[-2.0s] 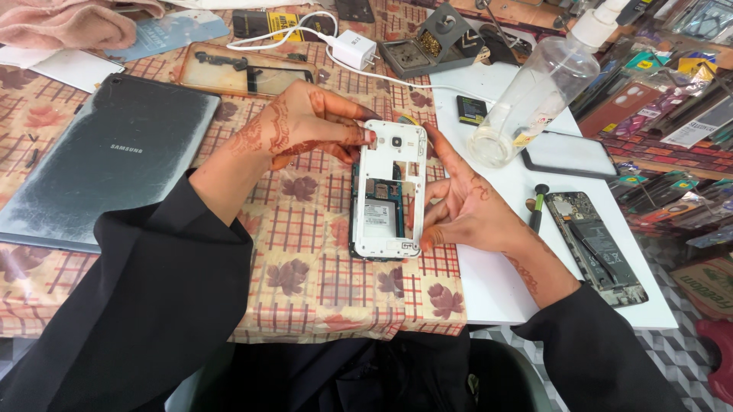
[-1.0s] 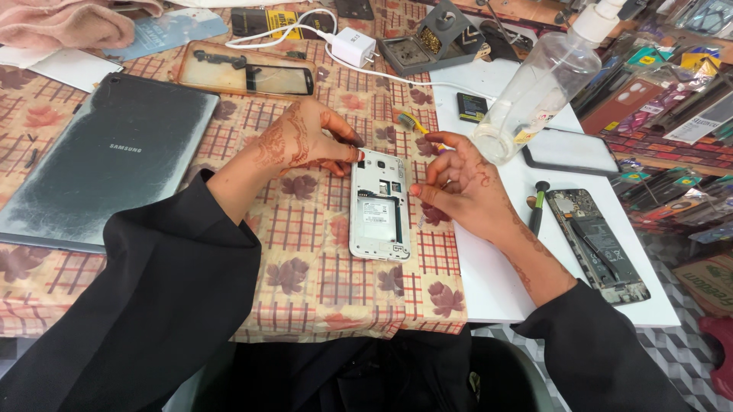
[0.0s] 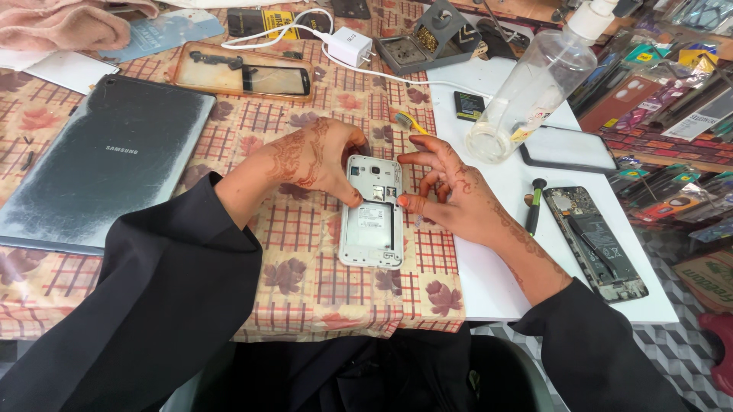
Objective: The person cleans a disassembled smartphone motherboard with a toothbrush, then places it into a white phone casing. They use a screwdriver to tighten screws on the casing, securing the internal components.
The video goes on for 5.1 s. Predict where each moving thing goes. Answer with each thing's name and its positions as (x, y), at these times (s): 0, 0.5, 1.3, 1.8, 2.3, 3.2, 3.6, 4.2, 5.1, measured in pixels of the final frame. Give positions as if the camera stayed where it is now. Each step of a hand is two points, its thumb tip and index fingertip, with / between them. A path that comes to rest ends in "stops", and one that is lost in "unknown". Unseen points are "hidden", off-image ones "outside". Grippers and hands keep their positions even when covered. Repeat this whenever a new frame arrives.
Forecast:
white phone casing: (372, 211) (370, 217) (367, 220) (382, 210) (386, 207) (398, 214) (403, 213) (396, 175) (417, 131)
left hand: (354, 204)/(355, 161) (351, 212)/(360, 155) (353, 222)/(358, 144) (378, 204)/(379, 117) (378, 167)/(375, 153) (390, 172)/(384, 157) (393, 169)/(389, 152) (388, 160)/(393, 146) (391, 190)/(398, 173)
right hand: (402, 204)/(413, 138) (402, 202)/(410, 142) (405, 194)/(411, 144) (422, 176)/(426, 137) (426, 173)/(433, 135) (424, 173)/(415, 179) (434, 173)/(426, 173) (420, 189)/(406, 192) (417, 194)/(412, 158)

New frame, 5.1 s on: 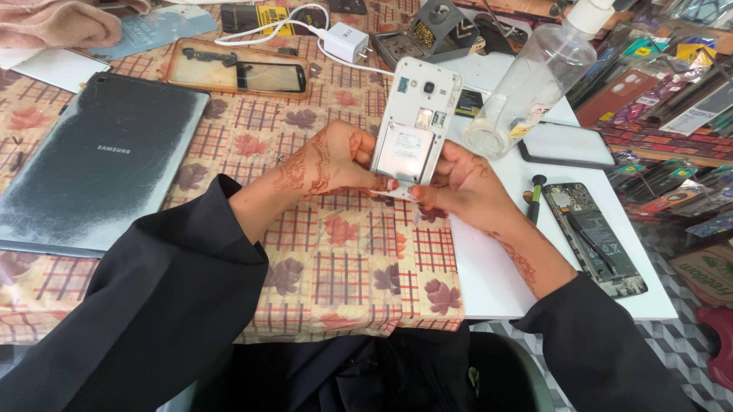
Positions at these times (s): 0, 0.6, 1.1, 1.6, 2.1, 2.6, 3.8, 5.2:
white phone casing: (415, 128) (413, 138) (372, 164) (365, 177) (365, 177) (365, 177) (371, 186) (368, 188)
green and black screwdriver: (535, 201) (535, 201) (535, 201) (535, 201) (499, 202) (502, 190) (463, 153) (385, 114)
left hand: (389, 187)/(396, 170) (386, 195)/(396, 181) (382, 165)/(365, 120) (346, 119)/(338, 88) (293, 128)/(279, 106) (314, 161)/(300, 131) (367, 175)/(378, 135) (327, 153)/(321, 129)
right hand: (415, 191)/(410, 156) (411, 204)/(406, 172) (458, 153)/(486, 162) (514, 185)/(544, 163) (508, 182)/(527, 157) (498, 182)/(509, 147) (448, 185)/(486, 111) (373, 126)/(423, 88)

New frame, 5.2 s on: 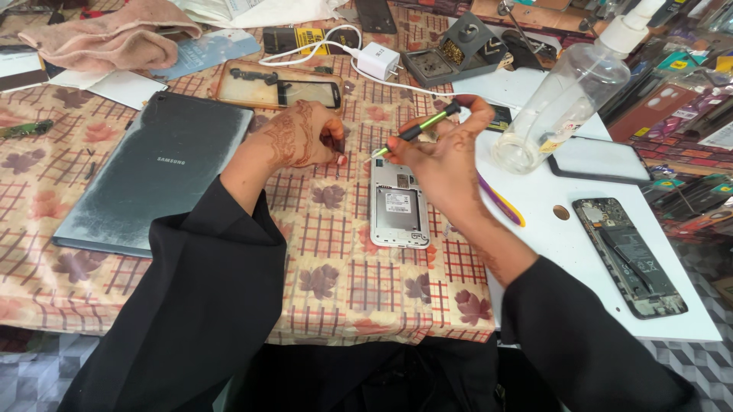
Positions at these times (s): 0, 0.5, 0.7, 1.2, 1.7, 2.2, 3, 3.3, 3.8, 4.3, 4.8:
green and black screwdriver: (417, 129) (396, 142) (397, 142) (434, 122) (457, 113) (463, 112) (458, 114) (458, 114) (456, 114) (436, 109) (431, 110)
left hand: (356, 164)/(351, 142) (343, 158)/(345, 136) (341, 156)/(344, 139) (357, 140)/(354, 119) (391, 195)/(397, 137) (391, 193)/(402, 147) (391, 193)/(400, 146) (389, 192)/(399, 147) (391, 192)/(401, 146) (349, 112)/(352, 90) (345, 111)/(348, 91)
right hand: (401, 139)/(451, 103) (382, 146)/(427, 125) (382, 145)/(428, 123) (426, 126)/(479, 92) (439, 119)/(497, 74) (446, 115)/(504, 70) (441, 106)/(501, 62) (442, 107)/(501, 63) (439, 108)/(496, 65) (434, 107)/(455, 54) (407, 111)/(449, 60)

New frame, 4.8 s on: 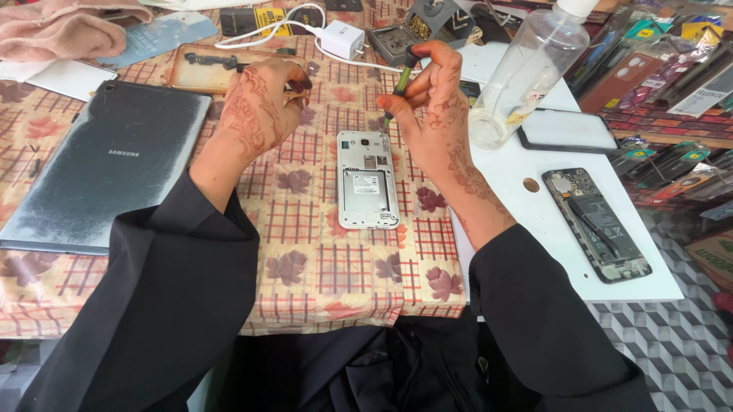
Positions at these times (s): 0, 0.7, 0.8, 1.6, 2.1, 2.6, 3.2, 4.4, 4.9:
left hand: (314, 95)/(315, 73) (319, 148)/(312, 120) (309, 162)/(312, 137) (344, 137)/(337, 115) (343, 148)/(335, 123) (336, 122)/(326, 92) (332, 148)/(339, 131) (324, 149)/(340, 130) (335, 134)/(333, 124)
right hand: (377, 91)/(415, 35) (395, 93)/(430, 28) (389, 92)/(433, 27) (387, 97)/(433, 33) (384, 94)/(420, 33) (365, 104)/(411, 31) (382, 95)/(418, 25) (388, 87)/(417, 34) (389, 92)/(428, 51)

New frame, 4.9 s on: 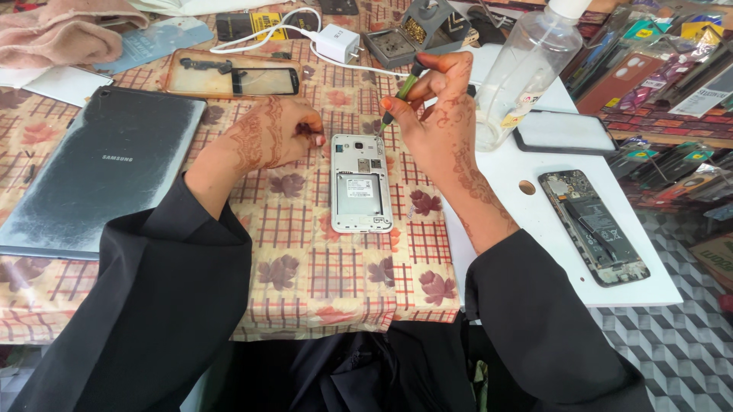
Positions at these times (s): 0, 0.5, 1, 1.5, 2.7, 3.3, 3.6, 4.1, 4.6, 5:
green and black screwdriver: (401, 96) (364, 117) (366, 117) (398, 103) (380, 103) stops
left hand: (332, 137)/(330, 127) (315, 135)/(315, 126) (317, 137)/(318, 125) (320, 136)/(323, 120) stops
right hand: (385, 95)/(423, 54) (355, 125)/(400, 93) (357, 121)/(404, 90) (396, 91)/(431, 58) (377, 105)/(405, 58) (370, 115)/(404, 65) (362, 118)/(397, 65) (369, 108)/(398, 63) (366, 116)/(407, 61) (372, 115)/(405, 66)

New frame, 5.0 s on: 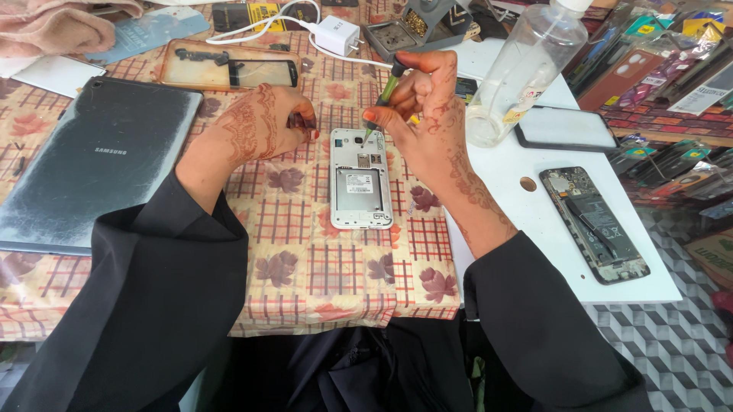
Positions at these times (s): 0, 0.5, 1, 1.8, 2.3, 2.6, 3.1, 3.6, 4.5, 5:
green and black screwdriver: (383, 101) (379, 103) (386, 100) (354, 119) (356, 125) (352, 126) (359, 120) (369, 113) (366, 115) (363, 117)
left hand: (322, 129)/(324, 115) (321, 130)/(327, 117) (326, 131)/(328, 116) (313, 133)/(328, 115) (310, 135)/(321, 117) (312, 137)/(322, 118) (320, 141)/(328, 121) (317, 142)/(322, 122) (320, 148)/(321, 127) (339, 152)/(330, 125)
right hand: (372, 110)/(405, 59) (364, 115)/(401, 67) (374, 107)/(414, 63) (346, 127)/(394, 98) (348, 131)/(391, 98) (346, 133)/(389, 99) (351, 126)/(398, 91) (360, 117)/(401, 69) (359, 120)/(398, 70) (355, 124)/(392, 72)

